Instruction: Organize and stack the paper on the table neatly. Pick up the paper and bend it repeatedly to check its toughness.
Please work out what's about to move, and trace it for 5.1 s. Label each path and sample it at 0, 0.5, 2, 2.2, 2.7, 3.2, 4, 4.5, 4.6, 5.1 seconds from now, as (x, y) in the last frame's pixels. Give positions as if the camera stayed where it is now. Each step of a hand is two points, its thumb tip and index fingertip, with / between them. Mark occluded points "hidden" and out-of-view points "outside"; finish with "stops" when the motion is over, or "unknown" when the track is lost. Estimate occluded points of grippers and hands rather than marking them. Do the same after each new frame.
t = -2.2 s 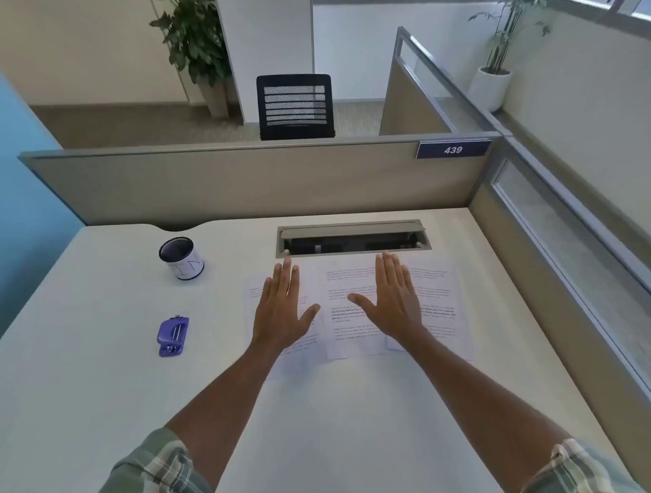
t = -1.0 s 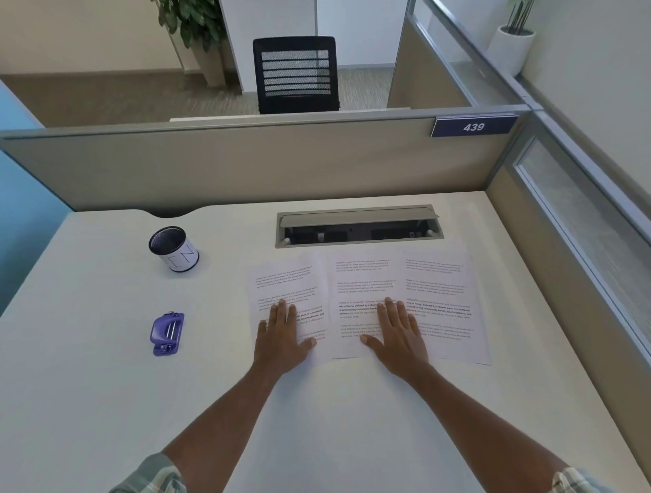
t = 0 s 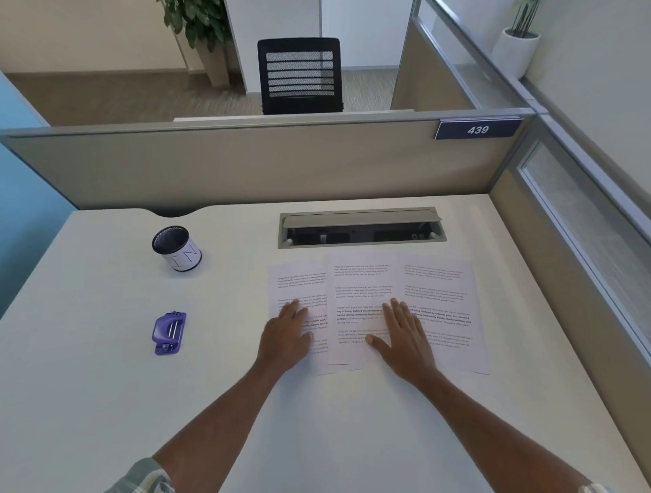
stack of printed paper sheets: (368, 310) (367, 311) (365, 312) (363, 313) (360, 314) (358, 313) (354, 310) (361, 309) (361, 308) (354, 299)
left hand: (308, 331)/(302, 307) (288, 328)/(281, 305) (301, 313)/(301, 305) (307, 311)/(307, 304) (317, 314)/(316, 308) (322, 326)/(327, 317) (325, 339)/(332, 334) (324, 340)/(331, 336) (326, 339)/(330, 336) (319, 305)/(312, 298)
right hand: (371, 333)/(392, 301) (401, 322)/(425, 299) (409, 320)/(430, 312) (400, 321)/(421, 313) (384, 323)/(404, 314) (387, 325)/(405, 316) (386, 300)/(376, 316) (394, 314)/(391, 308) (396, 315)/(392, 308) (392, 308)/(389, 301)

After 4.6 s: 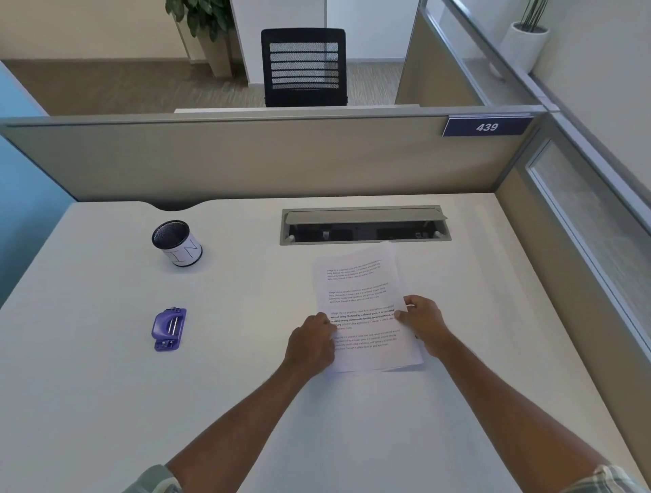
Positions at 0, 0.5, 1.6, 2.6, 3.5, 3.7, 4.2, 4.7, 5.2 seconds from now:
stack of printed paper sheets: (363, 307) (356, 299) (355, 273) (357, 276) (340, 261) (344, 275) (342, 300) (344, 300) (342, 287)
left hand: (328, 339)/(332, 335) (321, 304)/(314, 296) (315, 280)/(316, 264) (312, 285)/(317, 277) (318, 286)/(316, 274) (314, 287)/(311, 278) (253, 260)/(283, 269) (298, 291)/(302, 285) (303, 297)/(298, 290)
right hand: (399, 315)/(395, 307) (395, 308)/(393, 301) (387, 292)/(385, 275) (375, 301)/(377, 283) (380, 297)/(381, 285) (380, 296)/(381, 284) (394, 304)/(391, 292) (395, 303)/(392, 293) (389, 303)/(388, 292)

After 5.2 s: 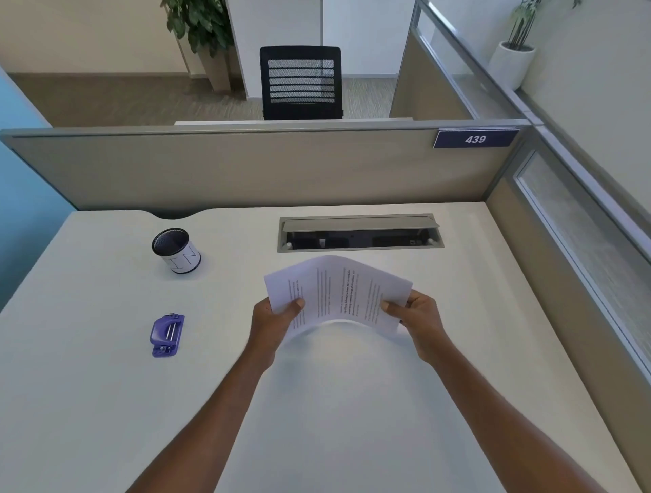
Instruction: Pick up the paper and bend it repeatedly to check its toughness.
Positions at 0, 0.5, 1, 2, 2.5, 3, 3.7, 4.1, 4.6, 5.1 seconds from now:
stack of printed paper sheets: (338, 292) (339, 298) (341, 301) (345, 269) (351, 272) (332, 284) (338, 293) (303, 264) (316, 270) (337, 287)
left hand: (300, 302)/(295, 295) (303, 308)/(295, 297) (302, 306)/(297, 299) (322, 299)/(314, 289) (306, 283)/(307, 277) (314, 285)/(308, 275) (319, 297)/(313, 286) (299, 282)/(291, 266) (312, 289)/(305, 278) (289, 280)/(285, 274)
right hand: (384, 307)/(383, 296) (377, 316)/(379, 301) (375, 323)/(378, 306) (361, 296)/(368, 276) (373, 290)/(374, 272) (357, 297)/(354, 282) (352, 310)/(352, 293) (365, 308)/(365, 295) (354, 302)/(359, 286) (380, 298)/(382, 286)

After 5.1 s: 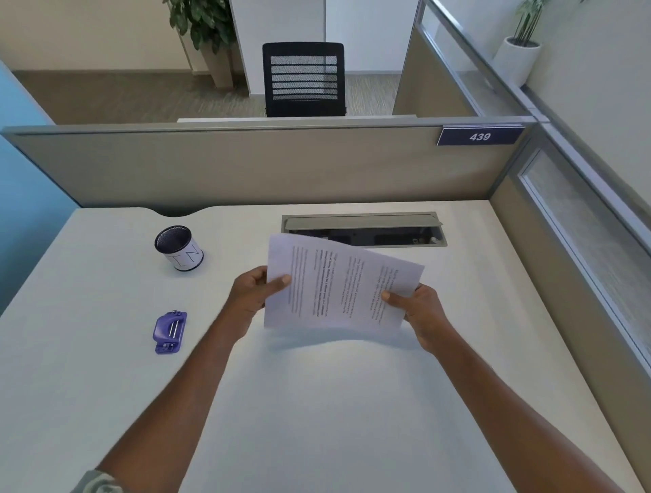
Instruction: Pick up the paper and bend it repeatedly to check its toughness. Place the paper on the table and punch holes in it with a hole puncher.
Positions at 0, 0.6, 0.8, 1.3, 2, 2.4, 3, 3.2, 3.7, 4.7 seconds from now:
stack of printed paper sheets: (340, 286) (338, 291) (336, 293) (333, 295) (340, 280) (348, 277) (343, 279) (341, 292) (333, 295) (336, 322)
left hand: (291, 278)/(287, 272) (305, 299)/(300, 286) (302, 299)/(296, 286) (297, 299)/(289, 290) (314, 307)/(304, 297) (303, 307)/(298, 298) (320, 288)/(315, 281) (319, 302)/(315, 294) (306, 301)/(305, 301) (163, 323)/(158, 321)
right hand: (382, 297)/(384, 285) (374, 315)/(375, 301) (374, 315)/(375, 300) (375, 311)/(376, 298) (357, 305)/(362, 286) (362, 299)/(365, 279) (361, 295)/(360, 280) (359, 307)/(358, 292) (367, 310)/(368, 304) (364, 329)/(365, 320)

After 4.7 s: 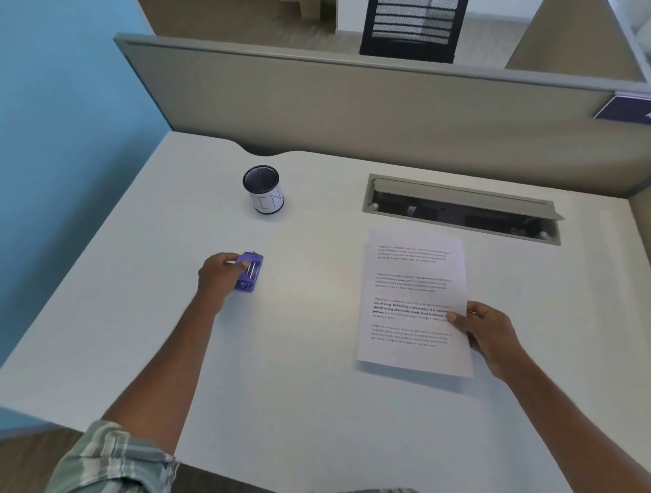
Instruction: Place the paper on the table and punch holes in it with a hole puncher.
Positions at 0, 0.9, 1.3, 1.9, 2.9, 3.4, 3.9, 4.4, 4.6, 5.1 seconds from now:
stack of printed paper sheets: (415, 302) (431, 313) (452, 318) (459, 315) (453, 315) stops
purple hole puncher: (246, 271) (317, 275) (374, 284) (387, 292) (406, 299) stops
left hand: (244, 262)/(238, 259) (312, 272)/(312, 267) (366, 279)/(369, 273) (379, 287)/(380, 282) (400, 296)/(398, 290) (400, 299)/(394, 288) (400, 299)/(396, 288) (401, 299)/(389, 287) (405, 292)/(387, 279) (408, 292)/(350, 255)
right hand: (447, 317)/(448, 308) (471, 321)/(471, 307) (486, 335)/(489, 321) (495, 333)/(493, 323) (489, 329)/(488, 319) (487, 325)/(487, 318) (481, 324)/(496, 318) (481, 326)/(502, 313) (483, 326)/(506, 312) (501, 323)/(521, 310)

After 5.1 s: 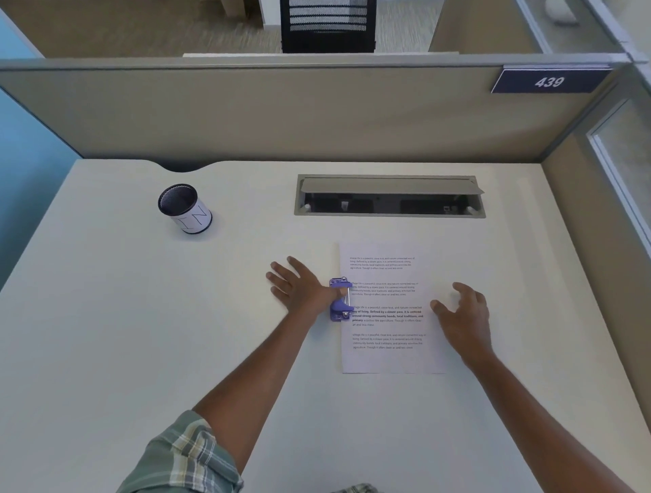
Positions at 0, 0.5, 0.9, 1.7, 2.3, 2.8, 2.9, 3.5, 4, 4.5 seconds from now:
stack of printed paper sheets: (391, 307) (391, 307) (391, 307) (391, 307) (386, 305) (386, 306) (386, 305) (389, 306) (390, 303) (413, 303)
purple hole puncher: (341, 299) (341, 300) (340, 299) (350, 288) (341, 299) stops
left hand: (345, 290)/(284, 262) (345, 292)/(285, 260) (345, 291)/(290, 262) (367, 304)/(347, 280) (386, 360)/(385, 339) (373, 364)/(380, 348) (373, 367)/(380, 351) (376, 368)/(380, 346) (389, 368)/(387, 351) (374, 341)/(377, 336)
right hand: (436, 304)/(454, 288) (438, 303)/(454, 289) (438, 307)/(450, 294) (441, 333)/(452, 321) (438, 347)/(449, 336) (431, 342)/(444, 331) (427, 339)/(440, 328) (431, 309)/(432, 309) (429, 314)/(429, 311) (452, 315)/(454, 312)

